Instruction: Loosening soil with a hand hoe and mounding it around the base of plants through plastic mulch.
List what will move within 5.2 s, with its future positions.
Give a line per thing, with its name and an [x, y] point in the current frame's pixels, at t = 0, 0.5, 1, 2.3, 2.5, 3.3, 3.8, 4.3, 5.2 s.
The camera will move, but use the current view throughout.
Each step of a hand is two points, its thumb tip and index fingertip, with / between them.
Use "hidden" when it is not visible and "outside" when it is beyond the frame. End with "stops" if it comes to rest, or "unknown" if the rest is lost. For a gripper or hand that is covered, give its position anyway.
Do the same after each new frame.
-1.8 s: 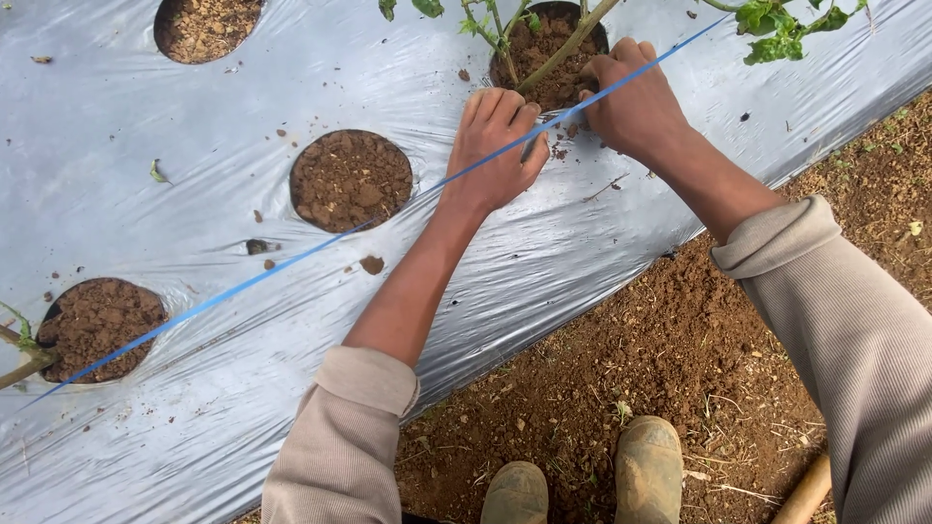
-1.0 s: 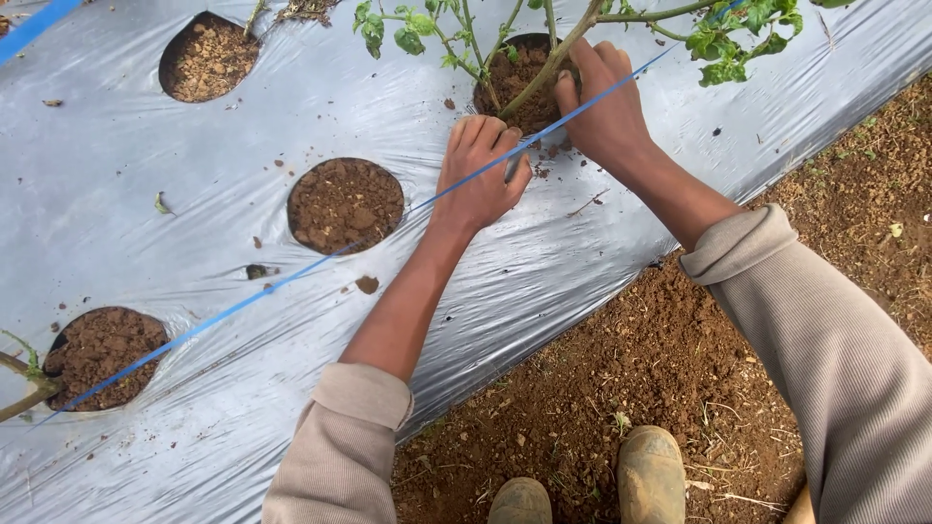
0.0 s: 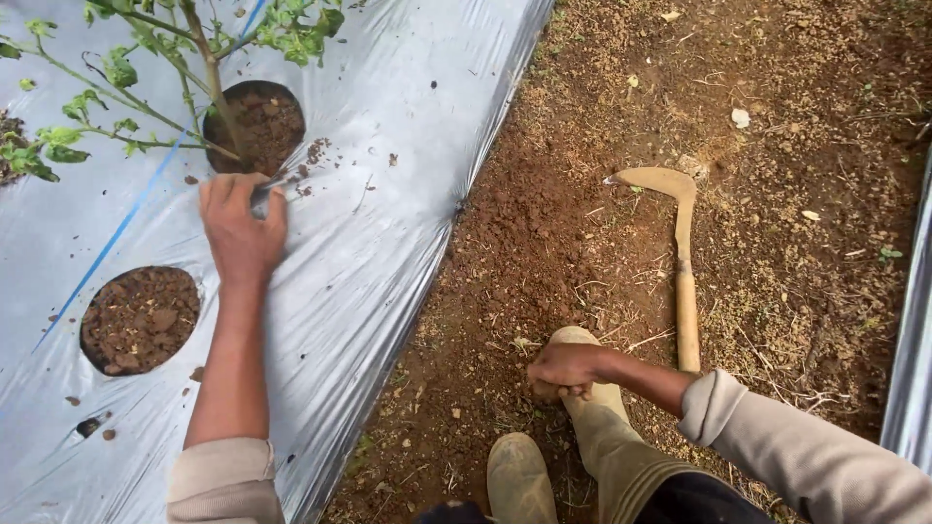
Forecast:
curved hand hoe with wooden handle: [683, 250] [683, 250] [685, 256] [673, 167] [686, 155] [657, 201] [635, 180] [624, 189] [695, 138]
left hand: [275, 190]/[267, 183] [271, 188]/[263, 185] [268, 191]/[261, 184] [416, 195]/[413, 175] [469, 199]/[474, 177] [500, 207]/[496, 184] stops
right hand: [527, 379]/[548, 397] [754, 318]/[755, 295] [669, 327]/[704, 301] [665, 205]/[671, 200] [651, 197]/[659, 188] [665, 245]/[659, 241] [640, 223]/[636, 218] [627, 230]/[622, 225] [661, 174]/[669, 163]

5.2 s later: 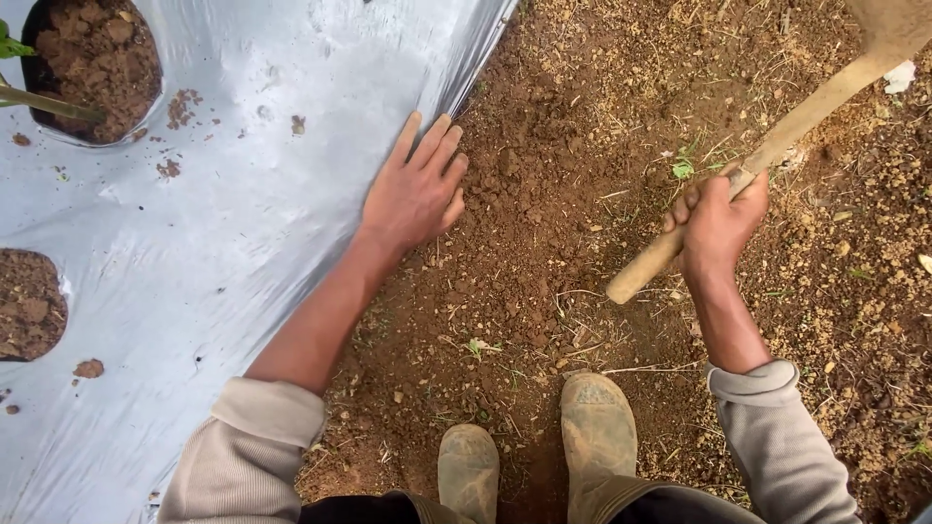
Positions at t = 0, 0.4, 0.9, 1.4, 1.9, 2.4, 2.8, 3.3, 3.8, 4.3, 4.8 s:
curved hand hoe with wooden handle: [783, 134] [726, 160] [694, 189] [656, 177] [737, 160] [744, 146] [652, 173] [648, 189] [669, 188] [618, 234] [777, 156]
left hand: [466, 196]/[463, 161] [466, 196]/[462, 162] [466, 197]/[462, 162] [465, 196]/[463, 163] [465, 197]/[462, 163] [466, 196]/[463, 162] [465, 196]/[463, 161] [465, 200]/[465, 162] [464, 198]/[463, 161] [484, 222]/[516, 172] [482, 215]/[494, 184]
right hand: [708, 177]/[725, 164] [686, 220]/[688, 210] [684, 244]/[679, 236] [636, 225]/[630, 220] [675, 207]/[686, 194] [686, 193]/[695, 181] [650, 229]/[643, 222] [644, 239]/[639, 235] [647, 247]/[646, 236] [613, 287]/[606, 278] [704, 197]/[722, 189]

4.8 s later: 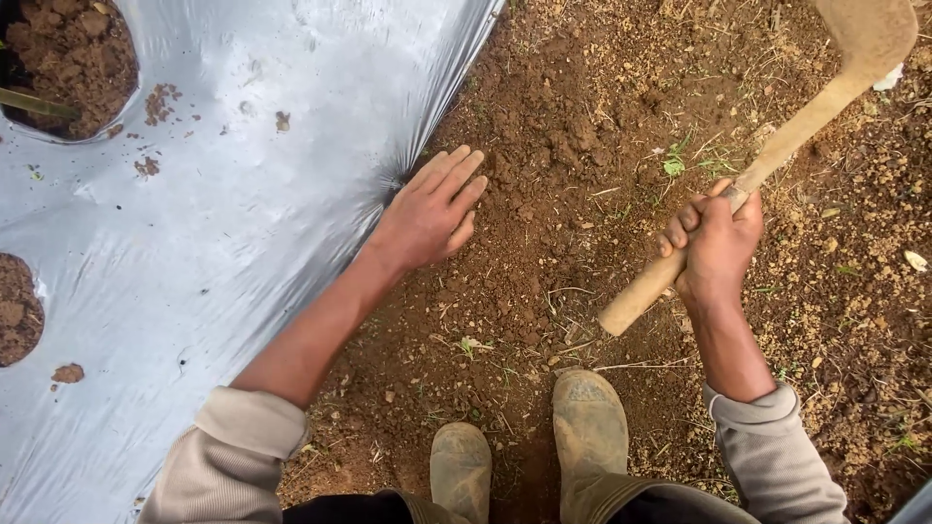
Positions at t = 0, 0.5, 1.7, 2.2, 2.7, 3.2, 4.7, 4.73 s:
curved hand hoe with wooden handle: [772, 154] [755, 148] [658, 158] [691, 174] [654, 186] [641, 187] [659, 204] [654, 194]
left hand: [476, 213]/[488, 182] [438, 150]/[430, 95] stops
right hand: [699, 195]/[717, 188] [700, 194]/[706, 190] [628, 206]/[632, 200] [667, 230]/[667, 226] [635, 234]/[635, 232] [616, 229]/[615, 226] [628, 253]/[630, 247] [623, 247]/[624, 242]

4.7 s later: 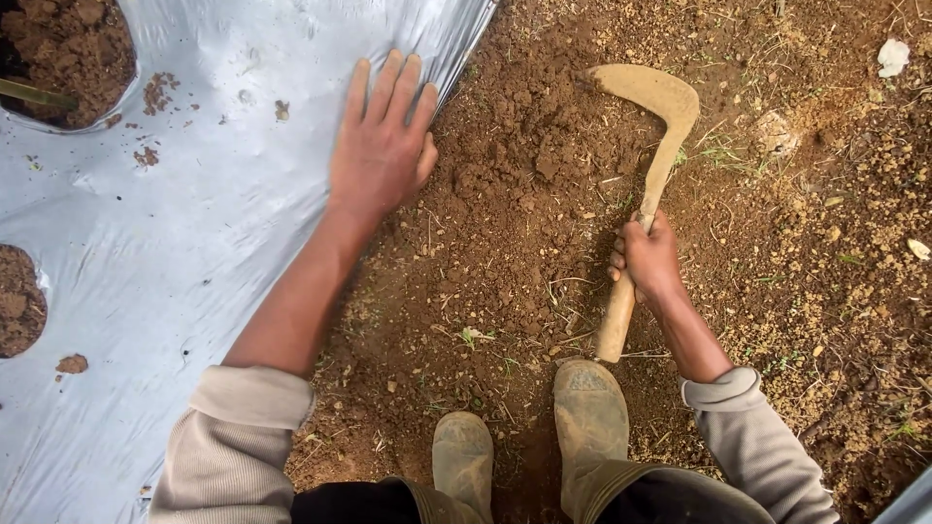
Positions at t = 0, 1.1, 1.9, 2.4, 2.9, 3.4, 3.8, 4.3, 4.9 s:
curved hand hoe with wooden handle: [655, 182] [610, 254] [729, 157] [664, 199] [673, 142] [661, 114] [778, 89] [722, 131] [690, 194]
right hand: [624, 236]/[625, 231] [597, 304]/[595, 284] [687, 212]/[690, 206] [648, 249]/[647, 245] [650, 186]/[642, 166] [635, 163]/[634, 157] [717, 127]/[727, 118] [686, 184]/[689, 179] [670, 249]/[670, 246]

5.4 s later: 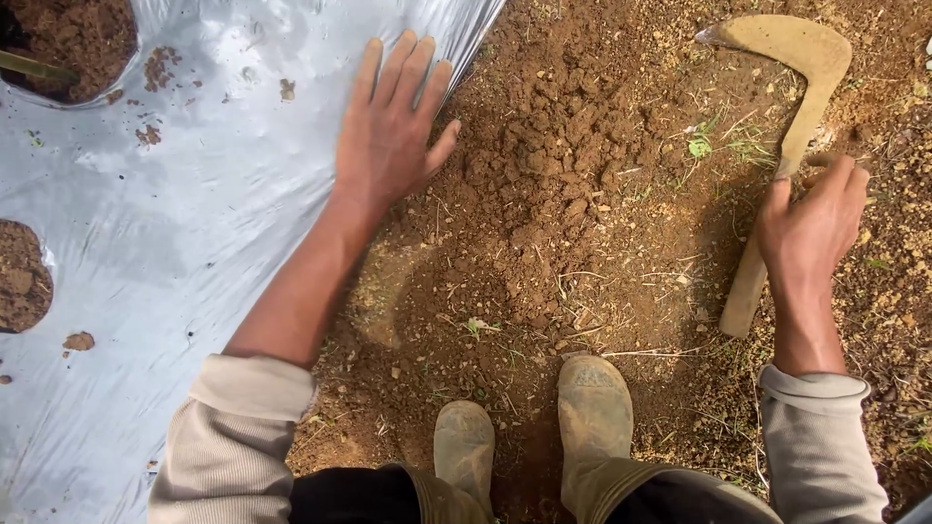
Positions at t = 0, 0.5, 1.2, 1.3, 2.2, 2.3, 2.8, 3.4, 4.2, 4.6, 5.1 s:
handful of brown soil: [561, 146] [561, 146] [541, 124] [539, 125] [512, 132] [460, 111] outside outside outside outside outside
left hand: [466, 128]/[448, 57] [541, 201]/[511, 138] [534, 146]/[520, 110] [530, 142]/[522, 111] [483, 118]/[466, 86] [443, 91]/[421, 55] outside outside outside outside [141, 128]/[95, 96]
right hand: [788, 174]/[815, 165] [602, 105]/[606, 56] [562, 131]/[554, 92] [563, 128]/[546, 101] [540, 100]/[528, 74] [507, 71]/[493, 37] outside outside outside outside [172, 54]/[119, 10]

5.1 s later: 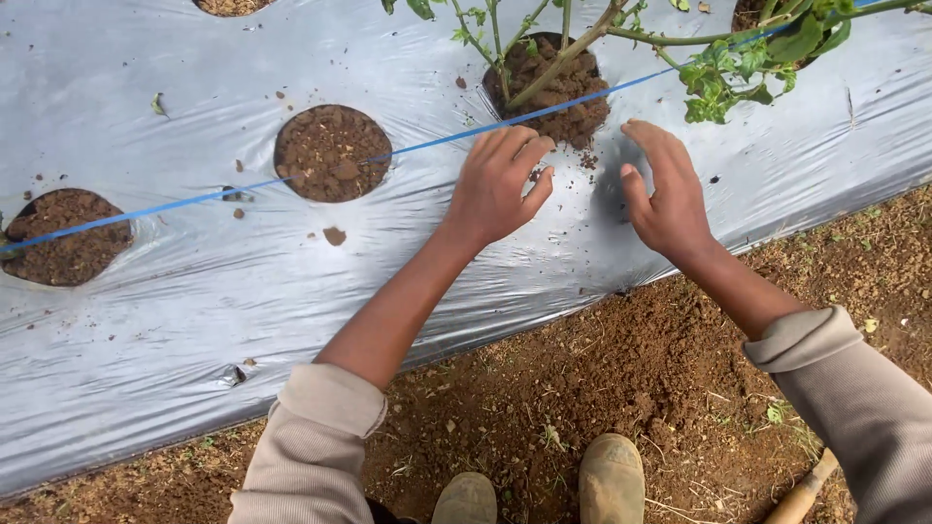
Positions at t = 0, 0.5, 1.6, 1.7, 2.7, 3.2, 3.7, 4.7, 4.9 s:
left hand: [551, 170]/[554, 141] [534, 148]/[528, 112] [544, 148]/[538, 97] [547, 146]/[539, 98] [535, 140]/[528, 127] [534, 141]/[527, 130] [532, 142]/[527, 127] [521, 138]/[525, 126] [523, 136]/[528, 123]
right hand: [629, 164]/[624, 127] [540, 147]/[553, 93] [564, 117]/[565, 72] [584, 99]/[566, 65] [543, 121]/[537, 96] [554, 91]/[553, 93] [558, 81]/[585, 104] [541, 155]/[530, 141] [567, 162]/[562, 107]

